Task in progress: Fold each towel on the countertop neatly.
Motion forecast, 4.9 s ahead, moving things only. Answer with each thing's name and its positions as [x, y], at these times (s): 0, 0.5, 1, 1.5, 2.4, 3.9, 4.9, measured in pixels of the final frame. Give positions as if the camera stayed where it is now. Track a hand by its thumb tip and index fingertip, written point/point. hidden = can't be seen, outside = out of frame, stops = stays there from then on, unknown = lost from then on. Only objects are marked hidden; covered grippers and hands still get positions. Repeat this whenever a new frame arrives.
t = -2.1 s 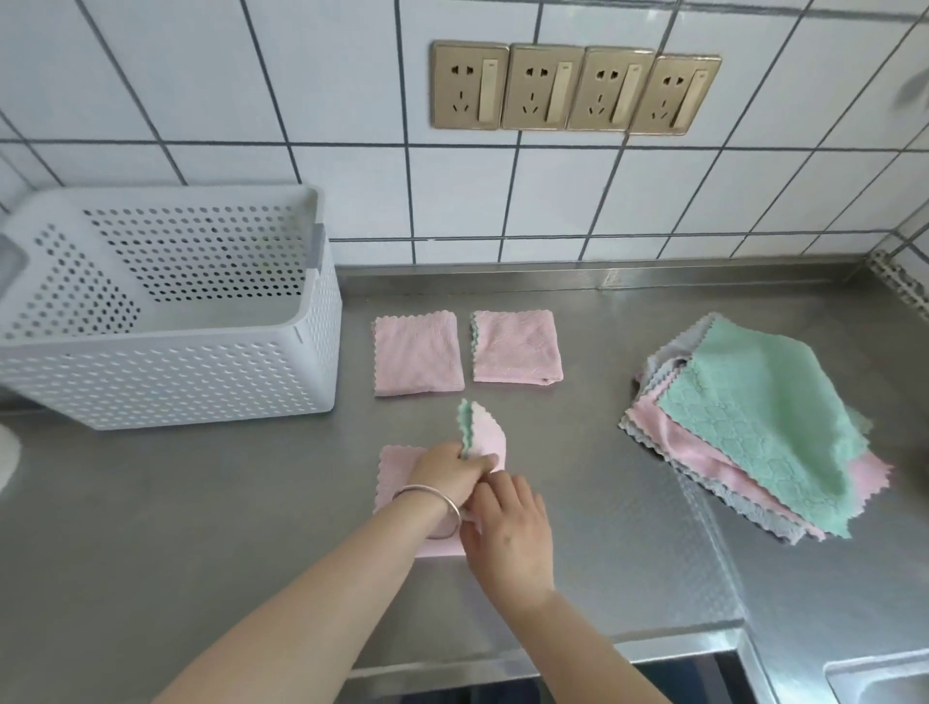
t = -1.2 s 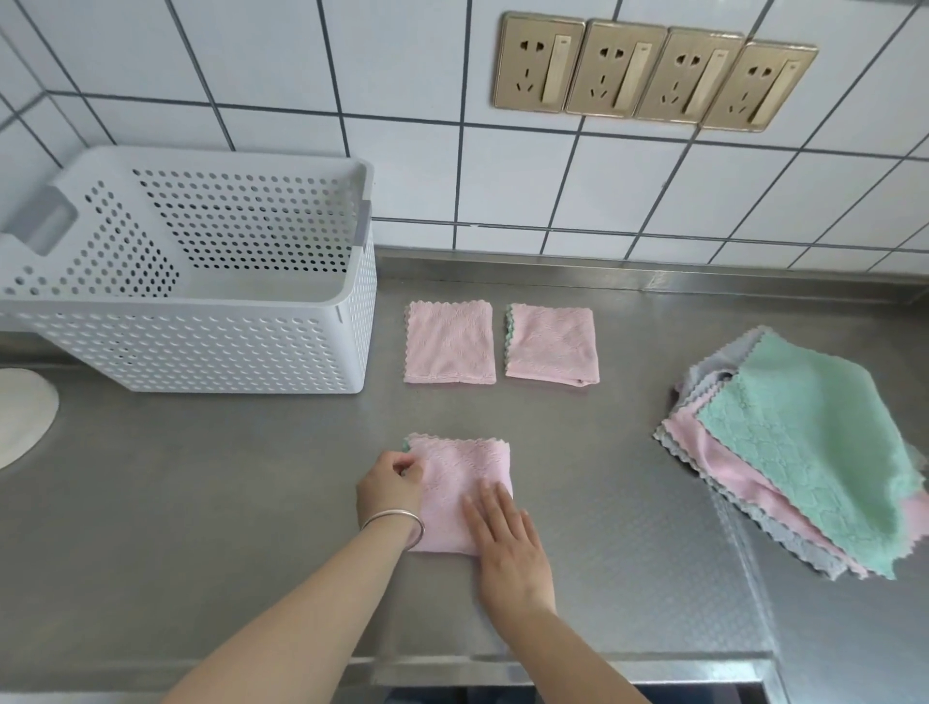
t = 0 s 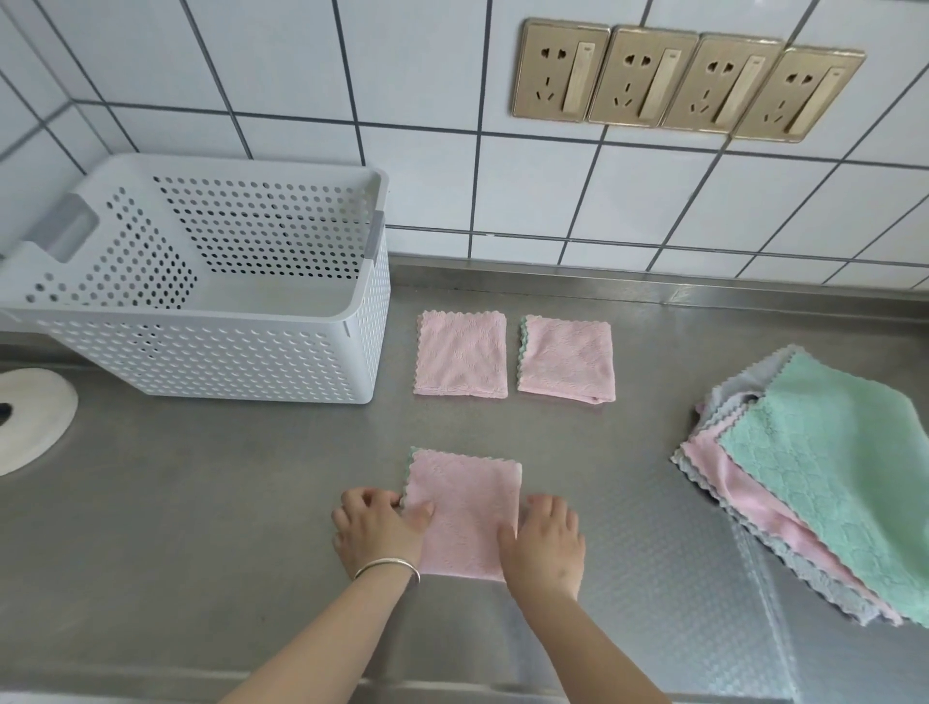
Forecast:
pink and green towel: [462, 514] [470, 419] [463, 346] stops
pink and green towel: [842, 464] [842, 464] [842, 464] [842, 464] [836, 452] [518, 518] [509, 532]
left hand: [429, 503]/[402, 503] [438, 406]/[417, 394] [437, 339]/[413, 319] [506, 341]/[507, 291] [790, 437]/[823, 439] [411, 590]/[397, 621] [418, 472]/[404, 463]
right hand: [498, 526]/[522, 510] [526, 430]/[527, 448] [511, 346]/[515, 357] [595, 368]/[597, 357] [893, 524]/[871, 508] [650, 614]/[617, 604] [620, 506]/[621, 515]

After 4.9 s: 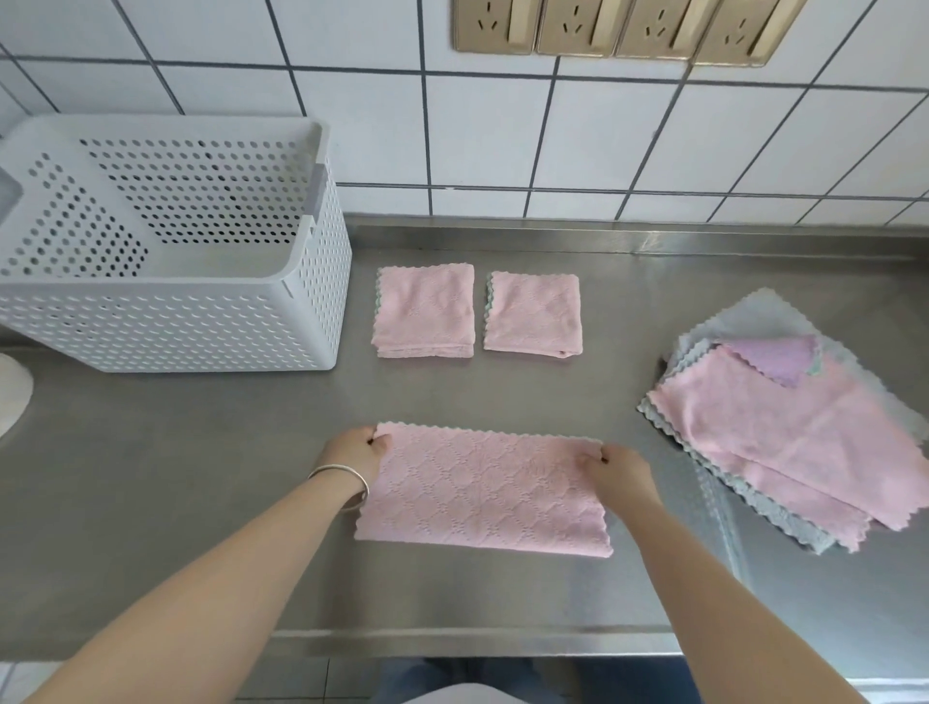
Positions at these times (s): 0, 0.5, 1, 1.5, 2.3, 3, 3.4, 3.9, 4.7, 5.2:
pink and green towel: [485, 489] [488, 490] [483, 489] [461, 480] [430, 483] [427, 478] [422, 484] [474, 392] [534, 311] [528, 309]
left hand: [385, 434]/[373, 427] [458, 489]/[457, 443] [514, 529]/[521, 469] [521, 445]/[519, 472] [376, 461]/[371, 427] [407, 499]/[397, 464] [391, 497]/[362, 457] [441, 385]/[416, 352] [515, 308]/[514, 280] [529, 319]/[515, 283]
right hand: [586, 456]/[589, 466] [592, 495]/[616, 487] [592, 529]/[607, 545] [503, 515]/[494, 499] [458, 563]/[447, 485] [416, 519]/[419, 470] [453, 507]/[460, 478] [524, 402]/[541, 375] [578, 326]/[569, 301] [545, 321]/[555, 292]

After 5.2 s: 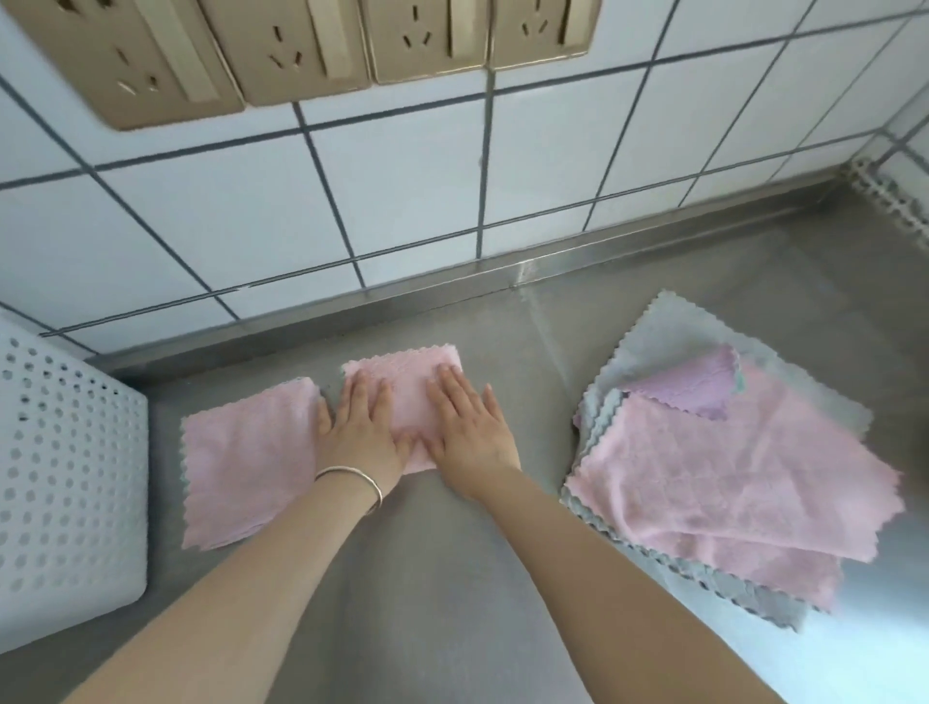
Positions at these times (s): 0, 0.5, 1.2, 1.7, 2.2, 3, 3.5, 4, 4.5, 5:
pink and green towel: [740, 472] [757, 475] [771, 462] [735, 490] [317, 601] outside [419, 695] [418, 671] [411, 675] [412, 678]
left hand: [408, 422]/[381, 375] [600, 467]/[599, 443] [637, 465]/[636, 455] [727, 420]/[701, 390] outside outside outside/[253, 690] [262, 675]/[261, 680] outside/[405, 635] outside/[419, 638]
right hand: [427, 422]/[434, 374] [724, 461]/[710, 438] [688, 412]/[655, 380] [791, 399]/[811, 382] [623, 467]/[624, 436] outside [545, 637]/[550, 655] [533, 597]/[536, 580] outside/[568, 639] outside

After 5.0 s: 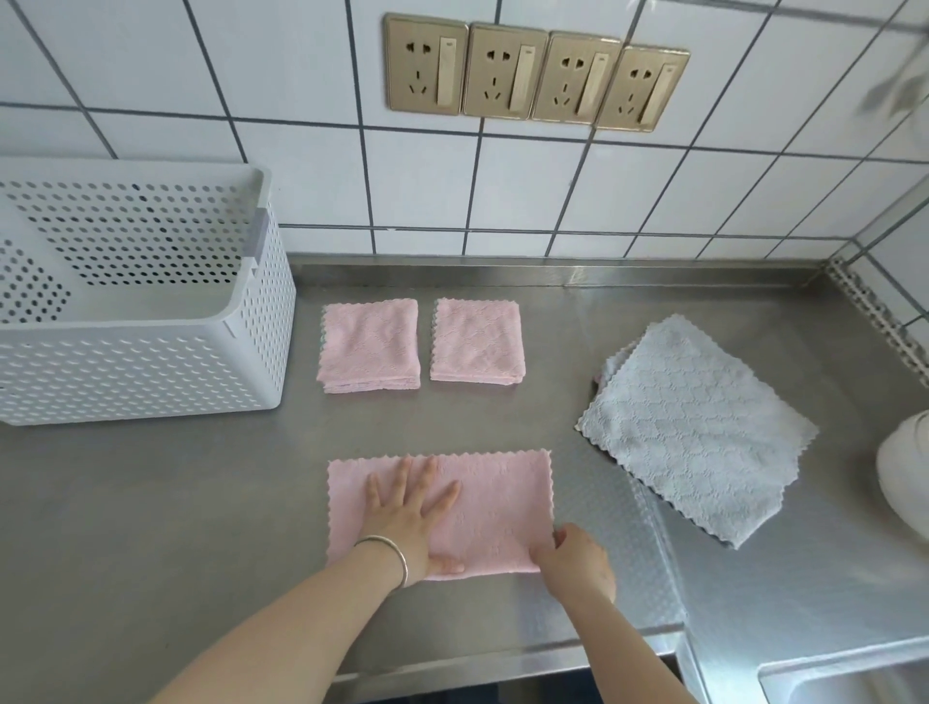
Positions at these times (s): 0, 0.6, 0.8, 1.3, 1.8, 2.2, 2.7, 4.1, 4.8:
pink and green towel: [443, 514] [408, 487] [388, 502] [387, 515] [389, 516] [388, 519] [386, 455] [373, 340] [373, 340]
left hand: [461, 561]/[457, 479] [387, 485]/[380, 502] [349, 491]/[363, 489] [332, 504]/[331, 487] [374, 527]/[364, 490] [345, 510]/[327, 493] [346, 453]/[326, 452] [409, 333]/[410, 298] [609, 475]/[613, 449]
right hand: [542, 544]/[547, 542] [406, 543]/[394, 531] [394, 582]/[384, 503] [409, 615]/[389, 536] [408, 541]/[414, 505] [427, 521]/[431, 482] [432, 449]/[441, 443] [469, 354]/[469, 321] [660, 445]/[650, 451]

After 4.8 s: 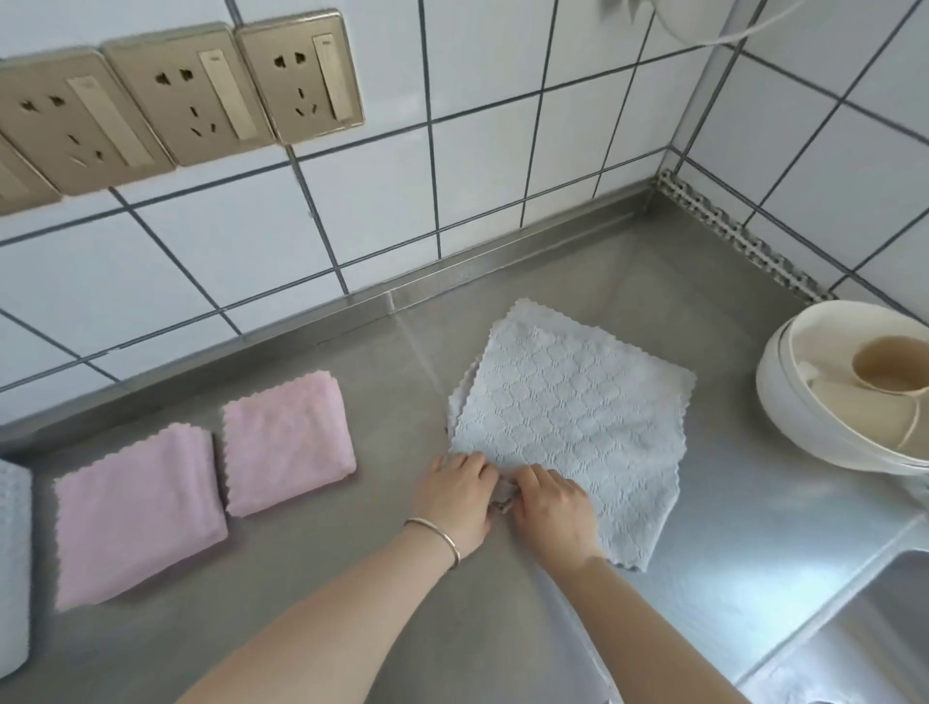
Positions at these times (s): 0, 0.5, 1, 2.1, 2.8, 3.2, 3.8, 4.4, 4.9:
purple and gray towel: [573, 424] [587, 410] [358, 360] outside [350, 695] [352, 693] [350, 688] [339, 692] outside
left hand: [483, 548]/[481, 512] [503, 435]/[505, 418] [135, 265]/[148, 267] outside [178, 696]/[180, 678] [177, 700]/[166, 682] outside/[313, 668] outside/[314, 667] outside/[320, 658]
right hand: [526, 491]/[520, 498] [558, 455]/[553, 461] [525, 280]/[503, 265] outside [437, 610]/[443, 635] [428, 607]/[455, 564] outside/[482, 663] outside/[439, 699] [439, 699]/outside

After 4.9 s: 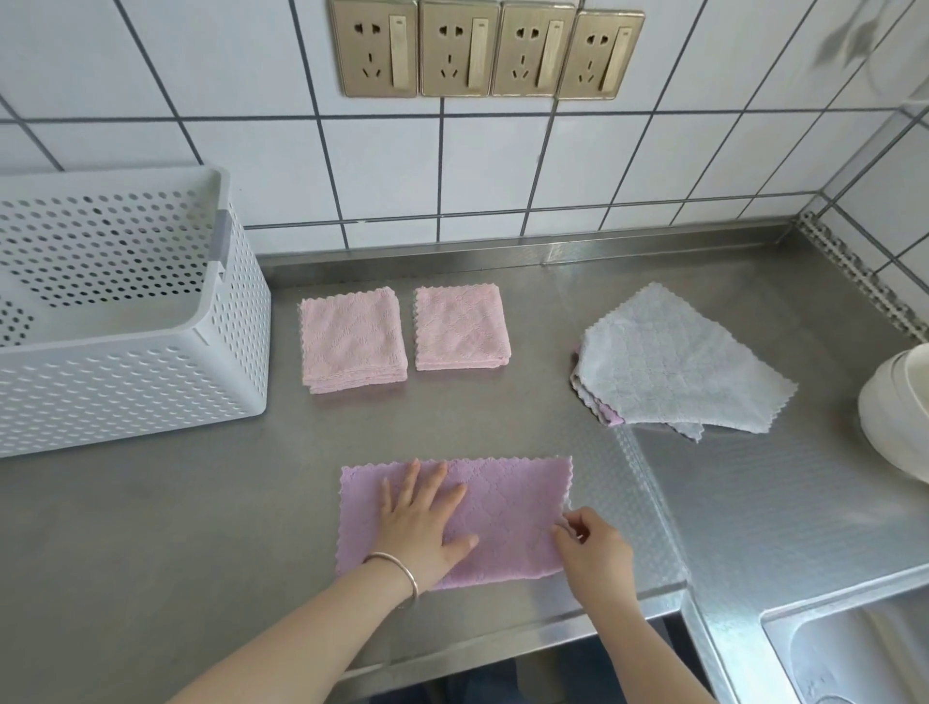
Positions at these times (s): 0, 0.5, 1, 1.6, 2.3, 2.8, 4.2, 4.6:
purple and gray towel: [456, 521] [423, 516] [416, 515] [384, 522] [390, 525] [399, 516] [477, 317] [477, 317]
purple and gray towel: [674, 363] [674, 363] [674, 363] [674, 363] [674, 363] [674, 363] [676, 353] [693, 346]
left hand: [481, 530]/[469, 475] [440, 473]/[427, 506] [421, 487]/[419, 520] [340, 492]/[333, 494] [347, 494]/[324, 497] [355, 501]/[347, 514] [540, 361]/[548, 340] [603, 363]/[602, 371]
right hand: [561, 525]/[559, 532] [440, 547]/[433, 544] [418, 570]/[405, 572] [430, 579]/[403, 519] [425, 557]/[426, 524] [444, 496]/[450, 505] [585, 393]/[593, 397] [631, 356]/[627, 367]

